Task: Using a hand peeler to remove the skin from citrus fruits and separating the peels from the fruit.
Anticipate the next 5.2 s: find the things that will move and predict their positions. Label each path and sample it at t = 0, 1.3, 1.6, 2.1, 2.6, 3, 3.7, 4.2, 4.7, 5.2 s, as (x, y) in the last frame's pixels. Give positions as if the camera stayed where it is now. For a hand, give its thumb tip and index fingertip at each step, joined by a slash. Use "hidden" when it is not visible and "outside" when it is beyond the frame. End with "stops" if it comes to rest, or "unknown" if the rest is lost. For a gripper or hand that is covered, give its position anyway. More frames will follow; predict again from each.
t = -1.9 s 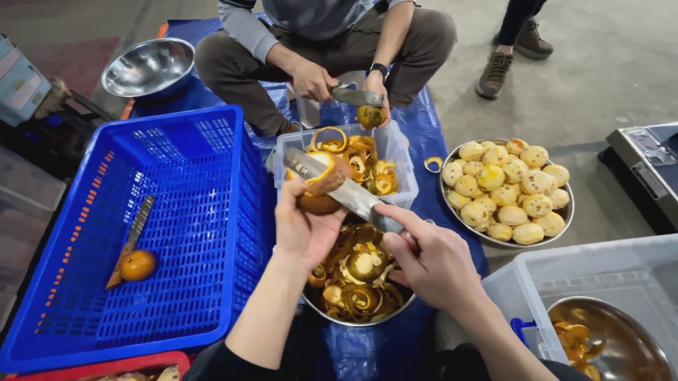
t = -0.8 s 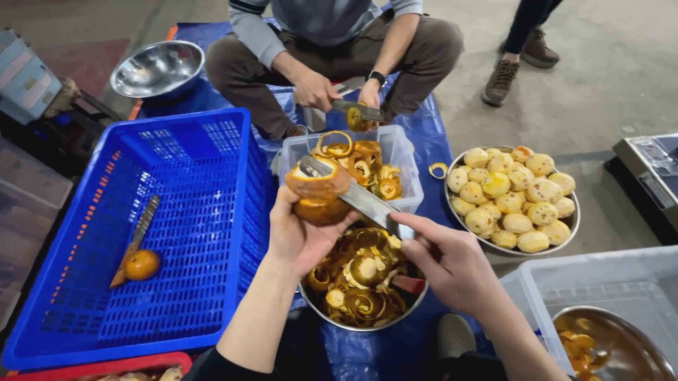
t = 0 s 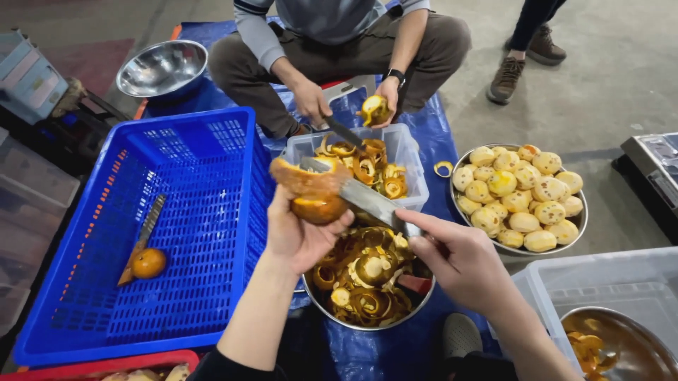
large orange citrus fruit: (319, 195) (315, 182) (335, 194) (328, 183) (318, 198) (369, 224) (336, 192) (318, 188) (321, 187) (224, 303)
large knife with red handle: (383, 211) (383, 207) (386, 205) (391, 205) (386, 209) (390, 187) (403, 253) (424, 248) (480, 255) (453, 263)
left hand: (297, 173)/(331, 172) (303, 168)/(327, 172) (317, 183)/(347, 186) (308, 170)/(332, 178) (302, 175)/(338, 188) (360, 208)/(388, 216) (324, 178)/(354, 183) (304, 172)/(339, 175) (305, 168)/(346, 174) (185, 298)/(256, 263)
right hand: (417, 241)/(401, 212) (420, 242)/(408, 213) (417, 235)/(402, 207) (423, 239)/(410, 210) (428, 241)/(410, 214) (423, 221)/(402, 190) (409, 266)/(402, 239) (447, 281)/(445, 237) (493, 293)/(502, 242) (462, 285)/(475, 247)

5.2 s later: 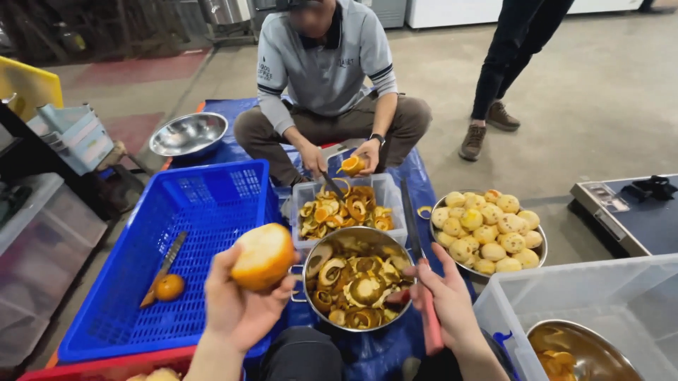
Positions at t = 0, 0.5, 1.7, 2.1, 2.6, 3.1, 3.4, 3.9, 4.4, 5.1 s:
large orange citrus fruit: (262, 257) (244, 283) (348, 181) (351, 193) (335, 198) (337, 199) (333, 202) (336, 205) (332, 198) (331, 200)
large knife with red handle: (417, 254) (412, 256) (412, 197) (381, 194) (368, 207) (367, 200) stops
left hand: (241, 246)/(281, 237) (220, 273)/(264, 263) (335, 162)/(358, 175) (341, 171)/(360, 175) (323, 191)/(338, 187) (323, 176)/(345, 189) (321, 183)/(347, 190) (329, 192)/(345, 193) (323, 183)/(342, 183) (323, 169)/(343, 191)
right hand: (422, 264)/(434, 244) (418, 268)/(429, 247) (412, 194)/(414, 161) (396, 214)/(392, 194) (383, 226)/(374, 211) (383, 215)/(373, 201) (386, 217)/(375, 205) (385, 222)/(377, 206) (387, 222)/(379, 206) (390, 215)/(383, 200)

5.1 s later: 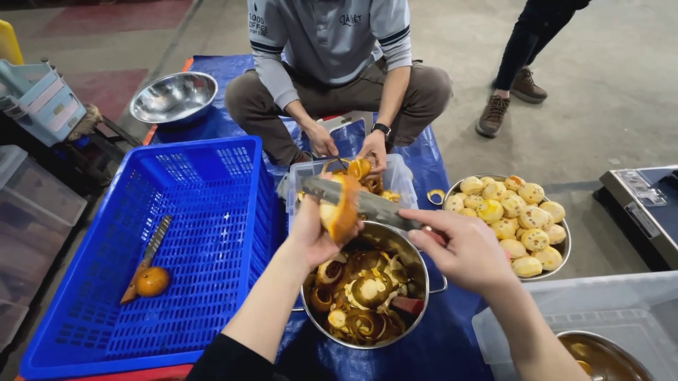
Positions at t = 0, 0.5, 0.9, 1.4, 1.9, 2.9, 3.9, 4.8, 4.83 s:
left hand: (328, 167)/(353, 194) (320, 168)/(343, 187) (330, 175)/(348, 185) (328, 170)/(354, 186) (329, 168)/(349, 185) (329, 165)/(349, 190) (329, 167)/(345, 187) (316, 173)/(338, 180) (319, 173)/(340, 181)

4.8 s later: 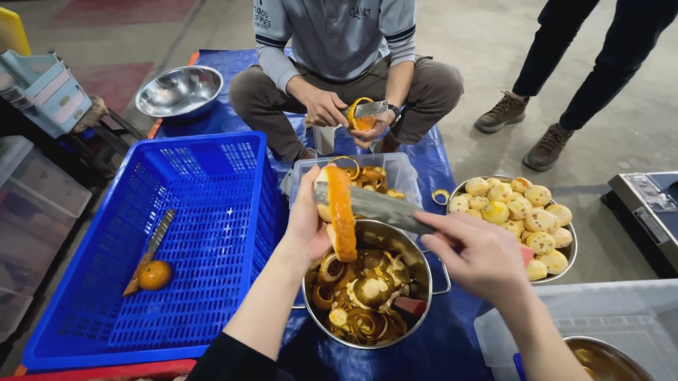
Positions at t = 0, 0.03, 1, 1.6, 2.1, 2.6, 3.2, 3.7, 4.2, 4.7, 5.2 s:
large orange citrus fruit: (333, 198) (333, 198) (345, 195) (355, 207) (344, 193) (348, 199) (349, 200) (352, 204) (342, 201) (352, 201) (353, 203)
large knife with red handle: (403, 215) (404, 215) (395, 220) (392, 215) (397, 217) (387, 210) (389, 212) (398, 214) (390, 215) (391, 217) (383, 213)
left hand: (321, 171)/(342, 178) (323, 171)/(345, 180) (332, 167)/(359, 183) (346, 173)/(365, 189) (342, 169)/(354, 186) (332, 169)/(353, 172) (340, 173)/(356, 173) (343, 176)/(360, 181) (326, 170)/(345, 174) (333, 171)/(353, 170) (321, 172)/(345, 170)
right hand: (426, 237)/(419, 216) (425, 237)/(417, 216) (423, 243)/(415, 223) (419, 238)/(409, 217) (421, 237)/(413, 219) (413, 234)/(403, 213) (412, 234)/(403, 215) (417, 230)/(402, 214) (415, 235)/(406, 216) (412, 234)/(404, 215) (404, 236)/(396, 217)

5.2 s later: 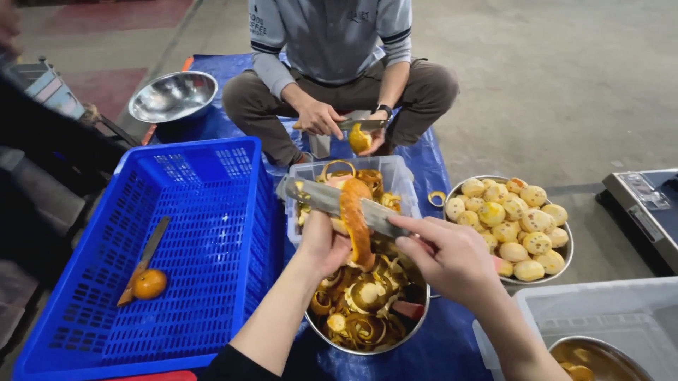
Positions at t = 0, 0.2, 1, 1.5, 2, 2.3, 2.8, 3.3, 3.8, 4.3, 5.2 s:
large orange citrus fruit: (347, 207) (337, 202) (328, 197) (344, 207) (328, 197) (360, 221) (342, 215) (333, 212) (331, 206) (342, 207) (357, 221)
large knife with red handle: (378, 218) (387, 214) (386, 214) (378, 226) (389, 217) (379, 208) (406, 206) (414, 214) (375, 238) (372, 224) (392, 207)
left hand: (315, 177)/(339, 174) (313, 176)/(338, 171) (307, 172)/(329, 166) (326, 180)/(351, 178) (303, 170)/(333, 166) (350, 190)/(370, 187) (330, 186)/(354, 198) (316, 186)/(341, 197) (309, 182)/(337, 189) (321, 181)/(349, 189) (350, 190)/(373, 204)
right hand: (400, 241)/(391, 221) (413, 240)/(404, 219) (408, 236)/(399, 214) (402, 240)/(394, 226) (410, 238)/(399, 218) (392, 226)/(380, 197) (416, 220)/(402, 193) (433, 243)/(422, 220) (397, 263)/(384, 241) (390, 245)/(380, 221) (409, 218)/(392, 200)

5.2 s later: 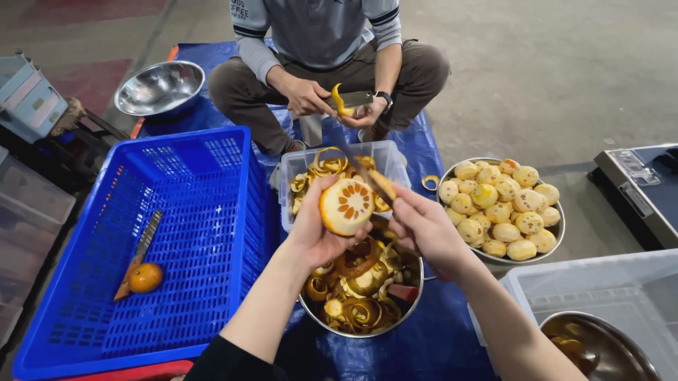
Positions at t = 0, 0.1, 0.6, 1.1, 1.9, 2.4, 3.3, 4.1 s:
large orange citrus fruit: (346, 206) (345, 209) (322, 198) (325, 192) (331, 202) (335, 195) (316, 183) (325, 189)
large knife with red handle: (381, 192) (392, 187) (373, 200) (364, 213) (371, 201) (398, 204) (410, 204) (365, 215)
left hand: (338, 176)/(362, 190) (337, 179)/(364, 191) (299, 173)/(331, 181) (298, 174)/(330, 175) (315, 172)/(348, 184) (311, 169)/(345, 179) (297, 160)/(319, 165) (306, 169)/(333, 179)
right hand: (398, 202)/(380, 184) (403, 194)/(389, 177) (387, 225)/(378, 195) (381, 234)/(370, 209) (391, 224)/(377, 200) (408, 215)/(395, 198) (419, 213)/(415, 178) (385, 235)/(373, 210)

